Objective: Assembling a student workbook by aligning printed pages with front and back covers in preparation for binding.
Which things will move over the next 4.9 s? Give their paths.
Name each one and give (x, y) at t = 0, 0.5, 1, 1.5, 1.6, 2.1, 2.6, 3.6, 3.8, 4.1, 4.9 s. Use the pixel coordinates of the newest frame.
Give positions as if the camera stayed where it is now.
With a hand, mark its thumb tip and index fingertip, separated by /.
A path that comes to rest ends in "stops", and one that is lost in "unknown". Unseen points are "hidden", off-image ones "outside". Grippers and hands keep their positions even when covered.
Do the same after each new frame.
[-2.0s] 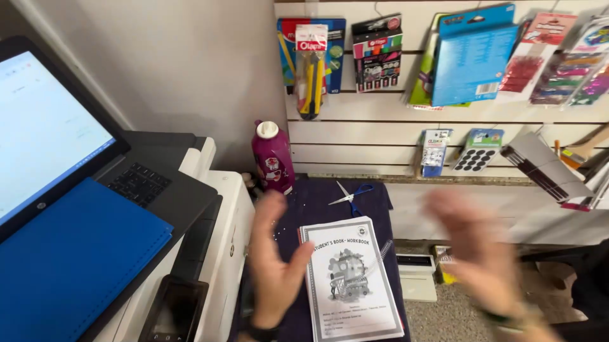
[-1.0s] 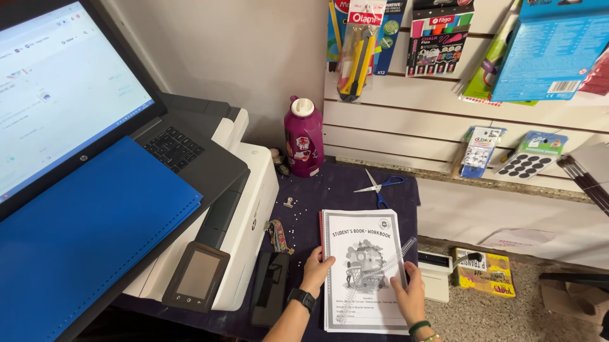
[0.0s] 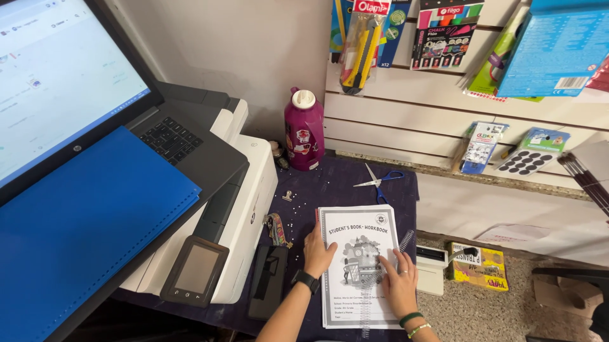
stack of printed workbook pages: (361, 266) (360, 266) (363, 265) (368, 261) (369, 260) (371, 262) (374, 216) (389, 169) (386, 171) (418, 154) (545, 210)
clear spiral binding coil: (377, 276) (375, 276) (376, 276) (377, 273) (376, 272) (377, 274) (371, 267) (371, 256) (371, 256) (371, 256) (324, 207)
left hand: (334, 242)/(318, 221) (336, 232)/(320, 220) (339, 240)/(328, 232) (338, 237)/(331, 211) (341, 237)/(331, 206) (344, 237)/(341, 233) (339, 195)/(337, 196) (341, 182)/(336, 170) (341, 181)/(337, 172) (360, 165)/(358, 154) (324, 216)/(321, 211)
right hand: (388, 274)/(378, 256) (387, 276)/(378, 257) (387, 276)/(378, 258) (387, 278)/(380, 265) (387, 277)/(380, 265) (387, 277)/(380, 265) (381, 271)/(385, 249) (389, 183)/(398, 172) (391, 185)/(399, 172) (409, 177)/(412, 178) (542, 252)/(554, 241)

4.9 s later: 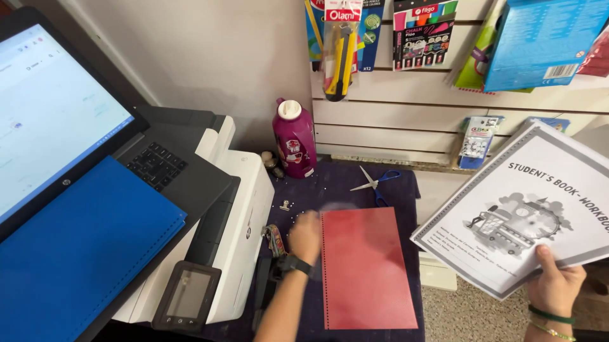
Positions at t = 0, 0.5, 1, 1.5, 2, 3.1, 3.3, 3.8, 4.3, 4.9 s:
stack of printed workbook pages: (519, 211) (511, 232) (509, 260) (530, 278) (408, 258) outside stops
red punched back cover: (366, 268) (366, 268) (366, 268) (368, 281) (412, 192) (379, 244) (392, 258) (434, 225) (425, 210) (416, 235)
clear spiral binding coil: (309, 217) (290, 217) (288, 266) stops
left hand: (318, 222)/(315, 217) (326, 234)/(317, 207) (333, 239)/(326, 212) (331, 242)/(323, 212) (306, 157)/(318, 146) (322, 167)/(326, 151) (344, 177)/(337, 152) (420, 248)/(416, 213) (414, 237)/(407, 233) (406, 242)/(400, 240)
right hand: (539, 245)/(550, 233) (519, 254)/(528, 241) (529, 273)/(537, 265) (541, 291)/(550, 282) (421, 259)/(418, 255) (433, 236)/(409, 226) (417, 234)/(409, 221) (458, 253)/(418, 203) (406, 226)/(418, 198) (450, 251)/(424, 200)

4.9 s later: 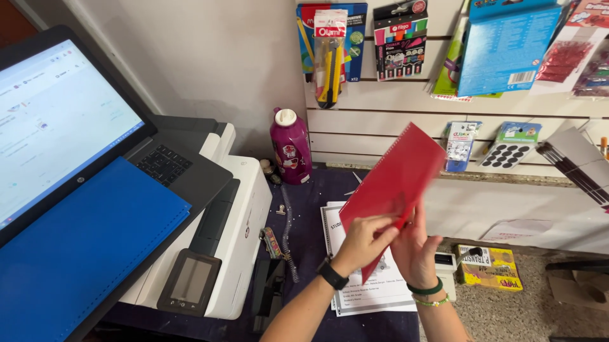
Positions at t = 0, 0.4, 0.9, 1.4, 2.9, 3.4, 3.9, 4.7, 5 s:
stack of printed workbook pages: (371, 269) (371, 269) (371, 269) (371, 269) (371, 269) (371, 269) (371, 269) (371, 269) (351, 228)
red punched back cover: (392, 193) (392, 186) (452, 215) (501, 238) (345, 236) (340, 234) (310, 215) (351, 223) (438, 204)
clear plastic front cover: hidden hidden (331, 217) (278, 234) (270, 235) stops
left hand: (397, 231)/(392, 231) (398, 236)/(394, 234) (306, 208)/(305, 189) (262, 214)/(267, 204) (316, 244)/(307, 226) (311, 243)/(302, 225) (287, 235)/(276, 223) (316, 232)/(315, 223) (327, 230)/(331, 231)
right hand: (436, 236)/(412, 193) (407, 225)/(405, 211) (473, 231)/(479, 224) (527, 249)/(545, 239) unknown

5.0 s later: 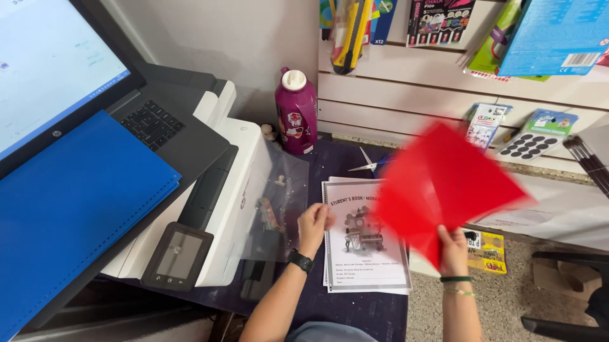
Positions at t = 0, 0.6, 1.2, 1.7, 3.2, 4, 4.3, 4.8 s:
stack of printed workbook pages: (366, 237) (369, 232) (372, 230) (376, 226) (386, 165) (384, 156) (382, 158) (374, 166)
red punched back cover: (445, 190) (433, 201) (444, 203) (424, 204) (362, 245) stops
left hand: (326, 206)/(330, 208) (346, 217)/(330, 203) (338, 217)/(336, 202) (320, 210)/(315, 188) (342, 176)/(333, 160) (335, 161)/(333, 159) (335, 164)/(331, 159) (330, 178)/(324, 159)
right hand: (439, 224)/(441, 218) (422, 233)/(423, 222) (431, 236)/(442, 224) (423, 237)/(423, 230) (392, 193)/(396, 184) (442, 183)/(442, 153) (406, 196)/(410, 187) (397, 201)/(403, 189)

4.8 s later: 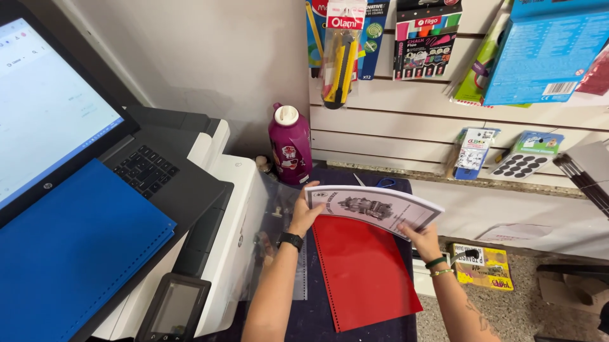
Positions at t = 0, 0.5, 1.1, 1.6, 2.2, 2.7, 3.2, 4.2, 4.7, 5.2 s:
stack of printed workbook pages: (371, 208) (368, 200) (385, 209) (383, 212) (376, 206) (378, 206) (381, 209) (375, 220) (384, 240) (369, 262)
left hand: (327, 204)/(320, 186) (329, 189)/(322, 177) (345, 215)/(330, 200) (346, 214)/(340, 197) (342, 207)/(340, 196) (343, 212)/(339, 201) (344, 209)/(327, 184) (337, 207)/(328, 193) (346, 228)/(339, 213) (339, 289)/(339, 280)
right hand: (395, 224)/(400, 212) (397, 225)/(400, 216) (394, 254)/(402, 239) (434, 263)/(428, 255) (392, 217)/(396, 210) (389, 221)/(392, 211) (392, 220)/(401, 202) (395, 225)/(403, 227) (404, 242)/(409, 240) (388, 256)/(387, 251)

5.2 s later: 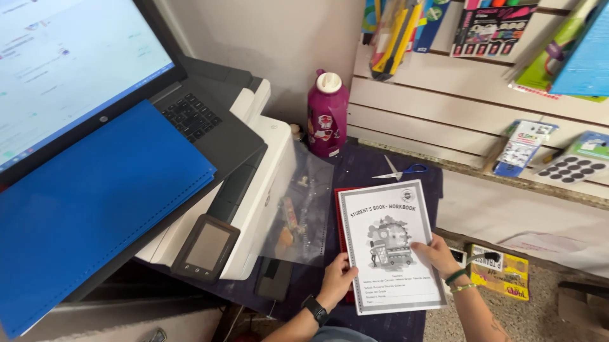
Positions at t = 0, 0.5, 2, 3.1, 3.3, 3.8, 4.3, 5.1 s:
stack of printed workbook pages: (390, 247) (380, 239) (382, 237) (381, 239) (382, 237) (384, 239) (386, 246) (386, 250)
red punched back cover: (341, 237) (341, 237) (341, 237) (393, 295) (394, 294) (394, 297) (350, 286) hidden
clear plastic front cover: (297, 207) (297, 207) (382, 237) (382, 239) (382, 237) (385, 239) (387, 245) (387, 249)
left hand: (356, 267)/(357, 258) (317, 277)/(313, 266) (380, 284)/(381, 273) (357, 253)/(346, 230) (356, 252)/(348, 230) (360, 199)/(358, 186) (359, 206)/(358, 180) (369, 198)/(377, 193)
right hand: (410, 244)/(410, 239) (395, 237)/(398, 233) (410, 234)/(410, 216) (410, 242)/(419, 221) (413, 243)/(421, 220) (405, 311)/(401, 306) (405, 301)/(400, 298) (394, 299)/(389, 303)

